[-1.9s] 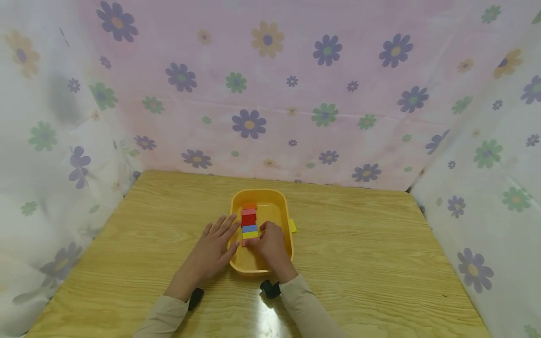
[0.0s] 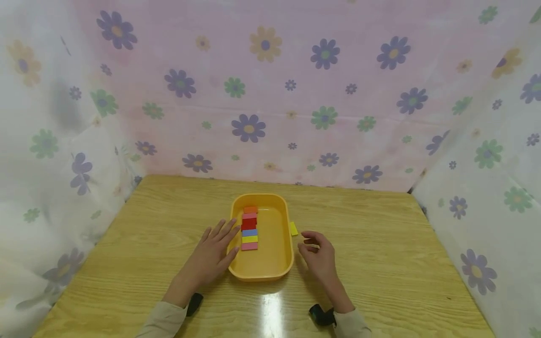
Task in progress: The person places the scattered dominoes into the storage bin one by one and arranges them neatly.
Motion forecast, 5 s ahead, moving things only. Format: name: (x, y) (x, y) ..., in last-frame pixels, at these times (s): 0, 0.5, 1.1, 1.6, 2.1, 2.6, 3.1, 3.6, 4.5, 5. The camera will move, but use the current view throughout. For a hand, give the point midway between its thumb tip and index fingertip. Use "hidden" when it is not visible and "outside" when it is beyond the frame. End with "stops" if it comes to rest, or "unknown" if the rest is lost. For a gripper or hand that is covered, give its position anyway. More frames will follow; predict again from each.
yellow domino: (293, 228) (293, 228) (293, 227) (294, 227) (295, 228) (296, 227) (295, 225) (296, 222) (259, 228) (248, 249)
right hand: (295, 239) (291, 234) (285, 228) (287, 227) (288, 229) (289, 229) (291, 224) (295, 219) (259, 224) (247, 239)

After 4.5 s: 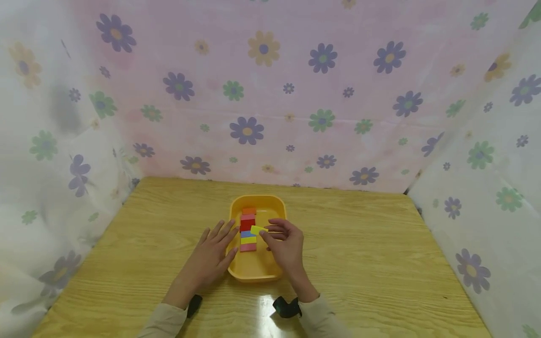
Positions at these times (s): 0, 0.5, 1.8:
yellow domino: (259, 231) (248, 252) (247, 254)
right hand: (258, 227) (246, 242) (250, 244)

